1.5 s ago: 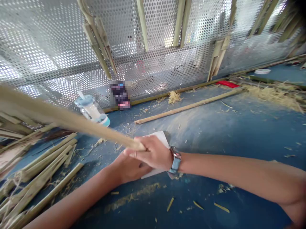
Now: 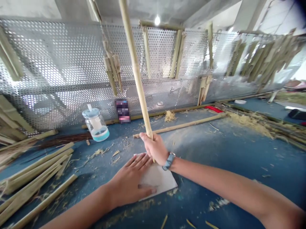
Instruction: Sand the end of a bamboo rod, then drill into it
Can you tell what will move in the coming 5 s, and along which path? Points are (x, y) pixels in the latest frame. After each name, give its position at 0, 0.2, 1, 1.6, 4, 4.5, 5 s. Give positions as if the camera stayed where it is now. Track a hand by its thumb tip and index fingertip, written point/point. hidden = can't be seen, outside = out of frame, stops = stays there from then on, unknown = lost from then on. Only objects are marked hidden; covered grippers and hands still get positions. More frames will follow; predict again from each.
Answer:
bamboo rod: (136, 73) (99, 84) (99, 81) (150, 92) (118, 93) (122, 92) (151, 107)
left hand: (156, 194)/(155, 162) (152, 184)/(151, 166) unknown
right hand: (136, 144)/(145, 155) (129, 154)/(141, 165) (130, 154)/(141, 164) (142, 136)/(148, 148) (132, 154)/(146, 166) (133, 150)/(146, 164) (141, 143)/(146, 158)

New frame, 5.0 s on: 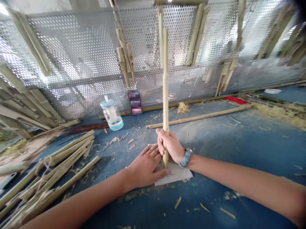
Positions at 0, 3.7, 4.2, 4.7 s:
bamboo rod: (165, 95) (197, 138) (88, 115) (94, 177)
red and grey cordless drill: hidden outside outside (289, 152)
left hand: (170, 176)/(168, 156) (196, 142)/(194, 134) (130, 104)/(132, 111) (154, 161)/(153, 164)
right hand: (155, 131)/(160, 145) outside outside/(305, 191) unknown

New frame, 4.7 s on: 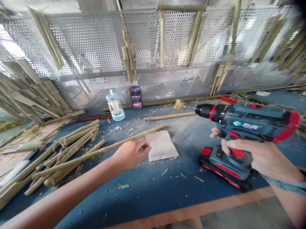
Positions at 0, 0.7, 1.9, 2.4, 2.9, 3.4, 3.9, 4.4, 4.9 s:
bamboo rod: (103, 151) (92, 142) (84, 133) (83, 134) (82, 133) (83, 134) stops
red and grey cordless drill: (236, 133) (209, 120) (178, 114) stops
left hand: (149, 143)/(148, 146) (151, 115)/(149, 111) (139, 99)/(138, 105) (137, 98)/(138, 105) (137, 99)/(134, 107) (135, 101)/(136, 106) (137, 99)/(137, 107) stops

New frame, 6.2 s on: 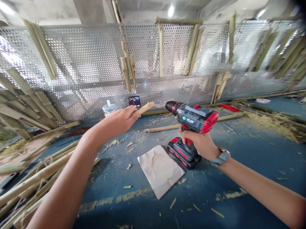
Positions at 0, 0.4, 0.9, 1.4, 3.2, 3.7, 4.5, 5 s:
bamboo rod: (68, 158) (75, 150) (76, 154) (77, 153) (81, 148) (81, 151) (76, 158) (76, 161)
red and grey cordless drill: (192, 126) (193, 127) (190, 127) (189, 128) (188, 129) (189, 129) (188, 130) (187, 131)
left hand: (139, 117)/(141, 119) (140, 113)/(136, 120) (140, 111)/(137, 118) (141, 111)/(137, 118) (140, 114)/(136, 114) (141, 112)/(137, 115) (141, 111)/(139, 118) (142, 114)/(141, 117)
right hand: (182, 133)/(183, 135) (183, 134)/(187, 141) (182, 137)/(182, 138) (179, 137)/(184, 141) (177, 137)/(178, 137) (179, 136)/(179, 137) (178, 137)/(186, 140) (177, 136)/(177, 134)

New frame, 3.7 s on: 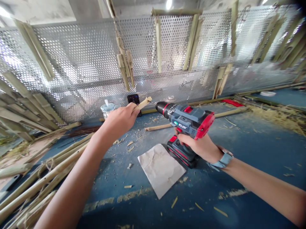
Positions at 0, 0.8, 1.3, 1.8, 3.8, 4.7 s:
bamboo rod: (78, 153) (73, 161) (73, 164) (74, 159) (76, 145) (74, 144)
left hand: (139, 111)/(135, 114) (139, 110)/(137, 117) (139, 113)/(139, 116) (144, 113)/(141, 121) (141, 112)/(136, 120) (134, 111)/(130, 117)
right hand: (178, 135)/(178, 136) (177, 135)/(185, 138) (176, 135)/(176, 133) (179, 134)/(183, 136) (180, 134)/(180, 135) (177, 137)/(173, 135)

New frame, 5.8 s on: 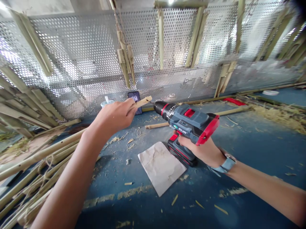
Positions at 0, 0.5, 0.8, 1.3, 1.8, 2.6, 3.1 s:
bamboo rod: (74, 139) (74, 140) (74, 141) (72, 139) (71, 143) (69, 148) (68, 150)
red and grey cordless drill: (189, 128) (187, 128) (187, 128) (185, 127) (185, 127) stops

